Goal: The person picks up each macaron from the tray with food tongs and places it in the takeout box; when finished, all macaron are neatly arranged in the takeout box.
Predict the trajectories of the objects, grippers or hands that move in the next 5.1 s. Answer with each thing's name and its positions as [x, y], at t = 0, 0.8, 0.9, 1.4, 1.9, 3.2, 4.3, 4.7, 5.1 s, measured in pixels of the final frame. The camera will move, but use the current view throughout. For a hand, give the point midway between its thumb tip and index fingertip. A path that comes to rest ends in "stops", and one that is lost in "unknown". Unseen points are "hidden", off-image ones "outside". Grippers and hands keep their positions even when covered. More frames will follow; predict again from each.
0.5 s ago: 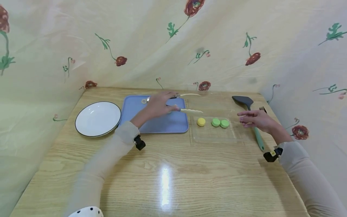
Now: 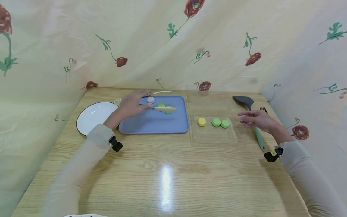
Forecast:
cream-tipped food tongs: [149, 101] [128, 101] [128, 101] [129, 101] [129, 103] [129, 104] [128, 104] [132, 103] [144, 102]
pale pink macaron: [151, 100] [151, 100] [151, 100] [151, 100] [151, 100] [151, 105] [151, 103] [157, 102] [169, 103]
left hand: [159, 100] [139, 99] [139, 99] [139, 98] [139, 99] [140, 102] [140, 103] [144, 102] [156, 102]

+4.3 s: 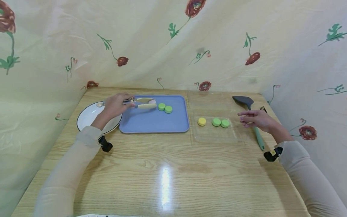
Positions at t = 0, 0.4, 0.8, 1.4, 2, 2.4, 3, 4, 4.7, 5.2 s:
cream-tipped food tongs: [129, 103] [133, 102] [144, 102] [169, 105] [182, 112] [184, 113] [185, 114] [183, 111] [159, 105] [147, 106]
pale pink macaron: [152, 102] [157, 101] [170, 102] [194, 109] [206, 121] [206, 123] [203, 123] [214, 136] stops
left hand: [141, 102] [145, 101] [157, 101] [181, 106] [195, 115] [197, 117] [197, 117] [195, 113] [171, 106] [157, 106]

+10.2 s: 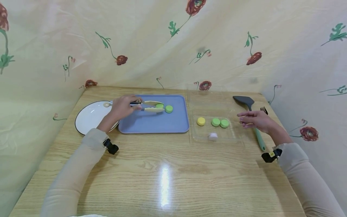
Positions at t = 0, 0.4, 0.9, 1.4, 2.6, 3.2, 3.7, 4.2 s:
cream-tipped food tongs: [136, 105] [138, 105] [144, 104] [153, 102] [179, 109] [181, 113] stops
green macaron: [159, 106] [163, 106] [169, 106] [178, 106] [203, 118] [204, 123] [205, 125] [216, 130]
left hand: [148, 105] [150, 104] [156, 104] [165, 103] [192, 112] [193, 115] stops

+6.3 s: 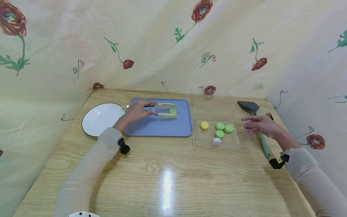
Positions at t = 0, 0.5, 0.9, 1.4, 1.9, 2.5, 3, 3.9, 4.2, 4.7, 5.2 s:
cream-tipped food tongs: [151, 108] [150, 109] [150, 109] [150, 109] [150, 109] [151, 110] [156, 108] [168, 106] [175, 107] [185, 112] [188, 115]
green macaron: [173, 112] [173, 112] [173, 112] [173, 112] [173, 112] [174, 113] [180, 112] [191, 111] [197, 114] [205, 121] [208, 125]
left hand: [162, 108] [161, 108] [161, 108] [161, 108] [161, 109] [162, 109] [166, 107] [180, 106] [187, 107] [196, 113] [199, 116]

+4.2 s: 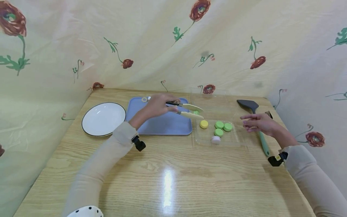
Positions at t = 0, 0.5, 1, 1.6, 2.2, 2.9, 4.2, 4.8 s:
cream-tipped food tongs: [174, 106] [184, 111] [187, 114] [187, 115] [187, 116] [183, 116] [156, 136] [158, 141]
green macaron: [196, 113] [204, 120] [207, 124] [207, 125] [204, 135] stops
left hand: [186, 106] [195, 112] [198, 115] [199, 117] [199, 117] [194, 116] [166, 137] [168, 143]

